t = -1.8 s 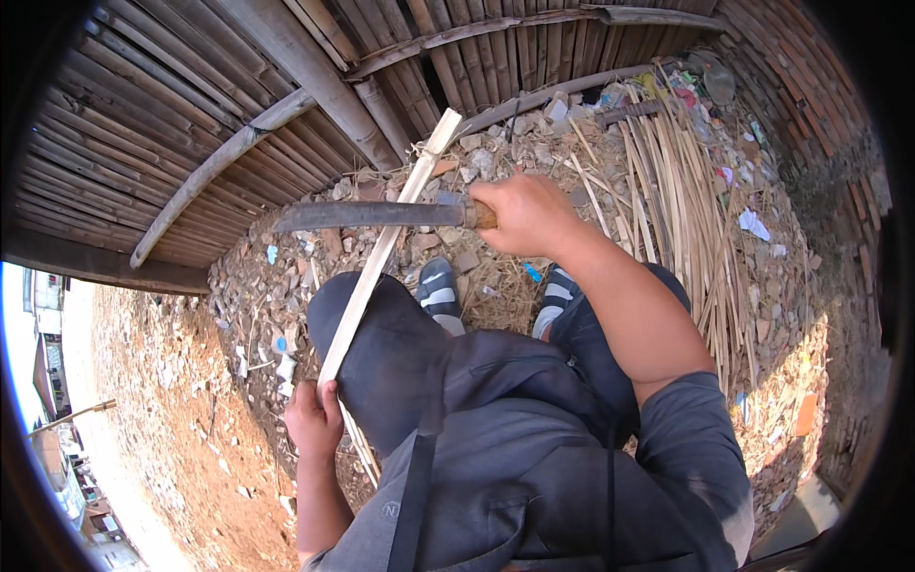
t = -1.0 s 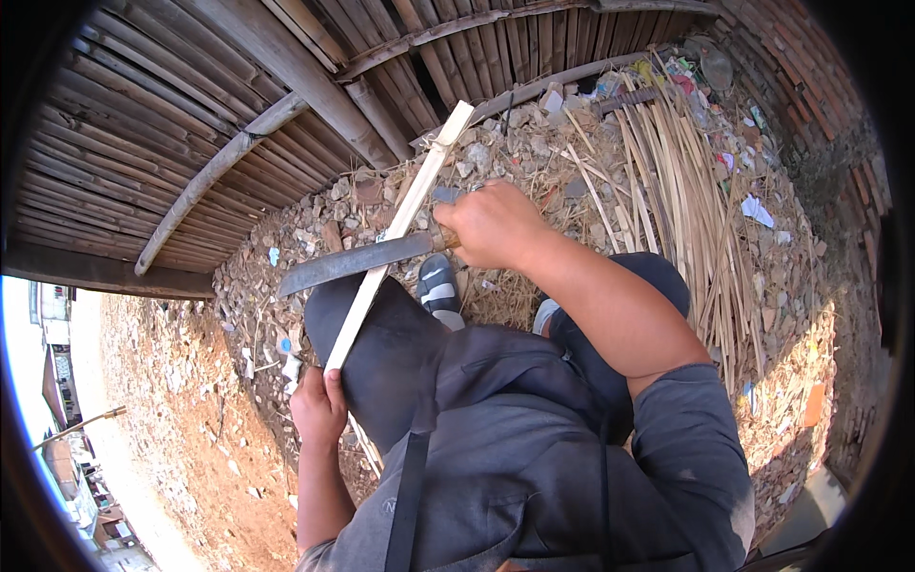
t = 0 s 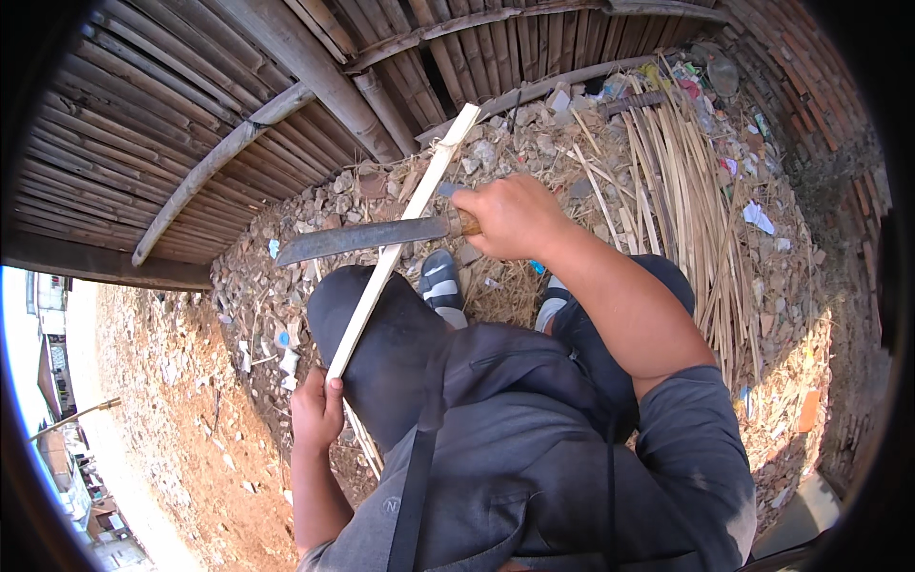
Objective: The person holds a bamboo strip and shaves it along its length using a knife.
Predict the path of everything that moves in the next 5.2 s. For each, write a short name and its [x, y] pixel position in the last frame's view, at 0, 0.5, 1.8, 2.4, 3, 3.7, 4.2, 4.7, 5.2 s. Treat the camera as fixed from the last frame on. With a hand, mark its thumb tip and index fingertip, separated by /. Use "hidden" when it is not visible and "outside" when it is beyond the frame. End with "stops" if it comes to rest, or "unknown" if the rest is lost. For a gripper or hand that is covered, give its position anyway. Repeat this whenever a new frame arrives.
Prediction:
pale bamboo strip: [397, 239] [397, 236] [391, 236] [390, 238] [394, 234] [373, 229] [394, 236] stops
large knife with wooden handle: [386, 233] [406, 174] [405, 202] [392, 230] [430, 138] [500, 99] [400, 170] [390, 222] [400, 186]
right hand: [474, 237]/[469, 210] [491, 218]/[485, 193] [490, 215]/[487, 190] [489, 230]/[482, 208] [502, 203]/[500, 187] [545, 159]/[557, 141] [494, 200]/[495, 172] [478, 229]/[476, 205] [490, 207]/[488, 184]

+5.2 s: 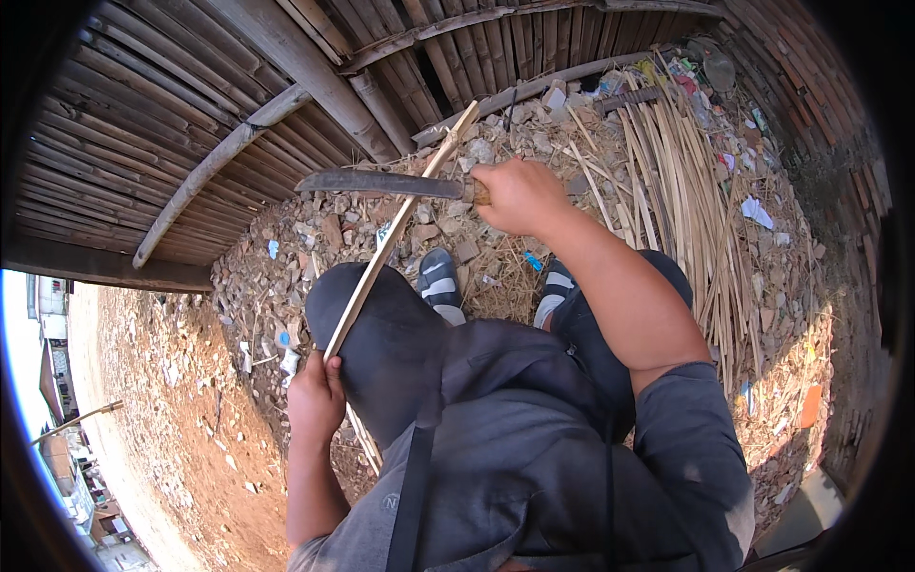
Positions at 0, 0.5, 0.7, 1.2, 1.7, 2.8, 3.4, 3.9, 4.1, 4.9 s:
pale bamboo strip: [393, 230] [395, 236] [398, 239] [387, 243] [383, 243] [380, 252] [375, 245] [378, 249] [378, 247] [381, 242]
large knife with wooden handle: [397, 183] [415, 155] [388, 227] [485, 94] [367, 278] [571, 89] [348, 295] [434, 97] [366, 226] [383, 219]
left hand: [336, 357]/[327, 368] [336, 360]/[328, 370] [335, 360]/[329, 370] [327, 376]/[324, 385] [328, 372]/[324, 386] [327, 388]/[326, 401] [331, 380]/[331, 395] [340, 387]/[344, 402] [338, 384]/[344, 401] [339, 375]/[346, 393]
right hand: [486, 204]/[484, 181] [501, 187]/[500, 167] [474, 229]/[469, 209] [526, 157]/[542, 141] [454, 260]/[449, 234] [568, 143]/[578, 139] [444, 264]/[438, 238] [495, 165]/[502, 140] [459, 232]/[456, 201] [467, 226]/[464, 202]

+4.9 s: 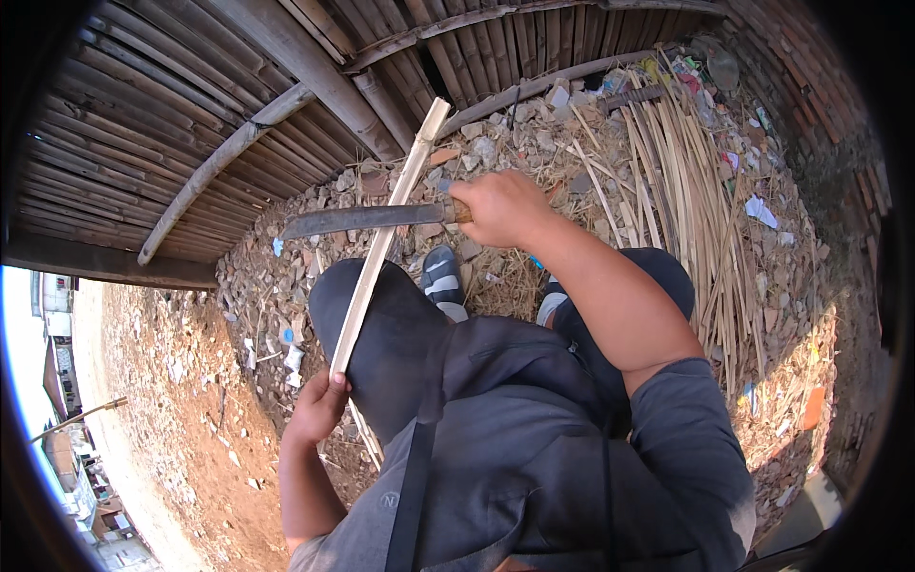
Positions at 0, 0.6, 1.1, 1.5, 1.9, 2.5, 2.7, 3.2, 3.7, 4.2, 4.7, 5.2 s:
pale bamboo strip: [382, 239] [382, 253] [372, 245] [375, 243] [374, 242] [388, 239] [382, 238] [384, 245] [378, 245] [364, 246] [374, 249] [378, 248]
large knife with wooden handle: [383, 216] [530, 83] [352, 276] [394, 157] [346, 302] [402, 182] [361, 289] [511, 74] [368, 200] [375, 159] [381, 192] [466, 98]
right hand: [466, 223]/[464, 198] [527, 140]/[543, 136] [446, 267]/[438, 237] [478, 189]/[475, 161] [436, 255]/[427, 236] [490, 201]/[491, 181] [446, 257]/[440, 240] [517, 144]/[530, 131] [456, 216]/[454, 194] [461, 193]/[462, 172] [467, 208]/[465, 190] [501, 163]/[509, 144]

